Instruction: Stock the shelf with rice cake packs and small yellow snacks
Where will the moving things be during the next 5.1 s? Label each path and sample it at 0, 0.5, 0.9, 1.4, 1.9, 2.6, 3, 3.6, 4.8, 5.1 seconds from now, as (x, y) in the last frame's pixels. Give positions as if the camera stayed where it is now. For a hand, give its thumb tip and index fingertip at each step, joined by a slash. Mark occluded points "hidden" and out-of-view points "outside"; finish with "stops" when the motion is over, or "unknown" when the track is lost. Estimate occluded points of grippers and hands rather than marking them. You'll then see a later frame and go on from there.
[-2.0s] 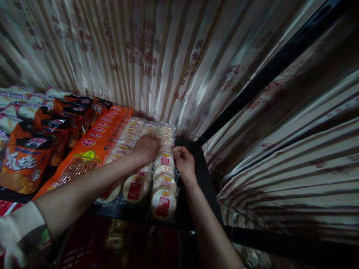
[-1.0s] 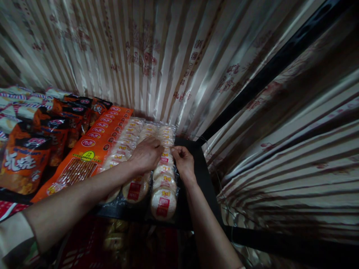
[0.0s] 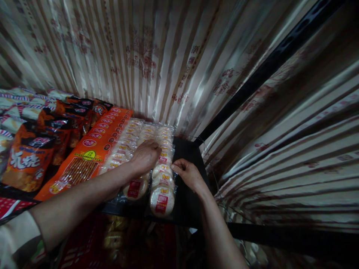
left hand: (161, 155)/(158, 156) (161, 157)/(157, 159) (162, 160)/(157, 160) (160, 159)/(156, 158) (158, 157)/(157, 157) (158, 153)/(156, 154) (159, 177)/(159, 176) (158, 181)/(159, 180) (158, 181)/(160, 178) (158, 180)/(160, 175)
right hand: (172, 165)/(174, 168) (171, 163)/(173, 166) (171, 163)/(173, 163) (170, 162)/(171, 160) (168, 160)/(170, 160) (169, 159)/(171, 160) (169, 159)/(171, 161) (169, 159)/(171, 161) (173, 172)/(174, 174) (172, 169)/(174, 172)

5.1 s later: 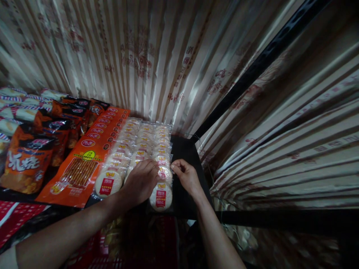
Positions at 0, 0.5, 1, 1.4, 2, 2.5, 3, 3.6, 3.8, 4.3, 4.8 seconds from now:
round rice cake pack with red label: (161, 196) (161, 196) (161, 196) (161, 196) (162, 196) (162, 193) (162, 188) (162, 185) (162, 183) (162, 181) (161, 180)
left hand: (158, 176)/(160, 171) (157, 178)/(161, 171) (158, 181)/(163, 177) (158, 181)/(162, 176) (157, 180)/(161, 176) (156, 180)/(163, 174) (155, 179)/(166, 169) (162, 195)/(170, 183) (167, 206)/(172, 192) stops
right hand: (171, 166)/(173, 169) (172, 163)/(173, 166) (172, 163)/(173, 165) (173, 169)/(177, 177) (169, 180)/(174, 186) (169, 179)/(173, 182) (171, 175)/(174, 179) (170, 173)/(174, 178) (170, 173)/(174, 178) (170, 172)/(174, 177) (170, 177)/(174, 178)

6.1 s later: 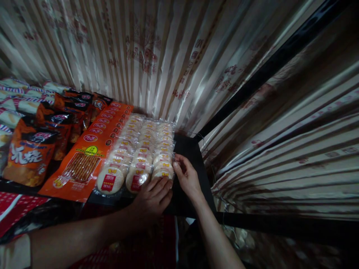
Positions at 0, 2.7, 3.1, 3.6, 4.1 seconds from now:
round rice cake pack with red label: (163, 178) (159, 184) stops
round rice cake pack with red label: hidden hidden (142, 227) (129, 247) (131, 259)
left hand: (169, 205)/(172, 193) (145, 220)/(151, 223) (131, 232)/(140, 231) (118, 245)/(123, 245) (123, 251)/(126, 230)
right hand: (175, 162)/(174, 157) (158, 221)/(151, 218) (146, 231)/(140, 215) (132, 251)/(136, 238) (132, 267)/(132, 250)

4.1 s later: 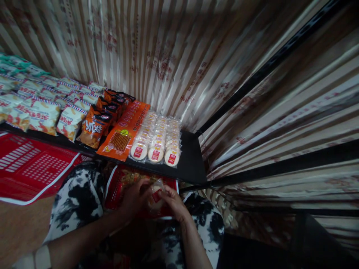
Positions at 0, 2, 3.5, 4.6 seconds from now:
round rice cake pack with red label: (156, 193) (154, 185) (157, 164) (156, 160)
left hand: (151, 188)/(150, 182) (147, 185)/(149, 170) (153, 169)/(156, 159) (154, 164)/(157, 158)
right hand: (158, 192)/(155, 189) (156, 191)/(155, 185) (162, 166)/(166, 163) (162, 160)/(165, 158)

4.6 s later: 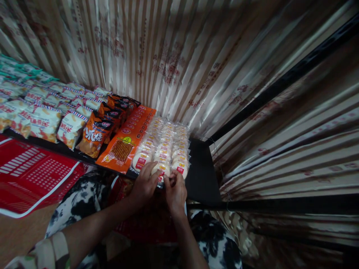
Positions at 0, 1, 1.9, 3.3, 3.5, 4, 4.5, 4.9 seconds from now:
left hand: (157, 178)/(162, 172) (159, 183)/(163, 176) (159, 179)/(161, 178) (157, 172)/(154, 157) (156, 172)/(154, 157) (158, 169)/(159, 155) (161, 165)/(162, 151) (162, 165)/(161, 151)
right hand: (166, 175)/(171, 171) (167, 176)/(169, 170) (164, 177)/(165, 164) (162, 175)/(166, 162) (162, 175)/(166, 162) (165, 169)/(172, 156) stops

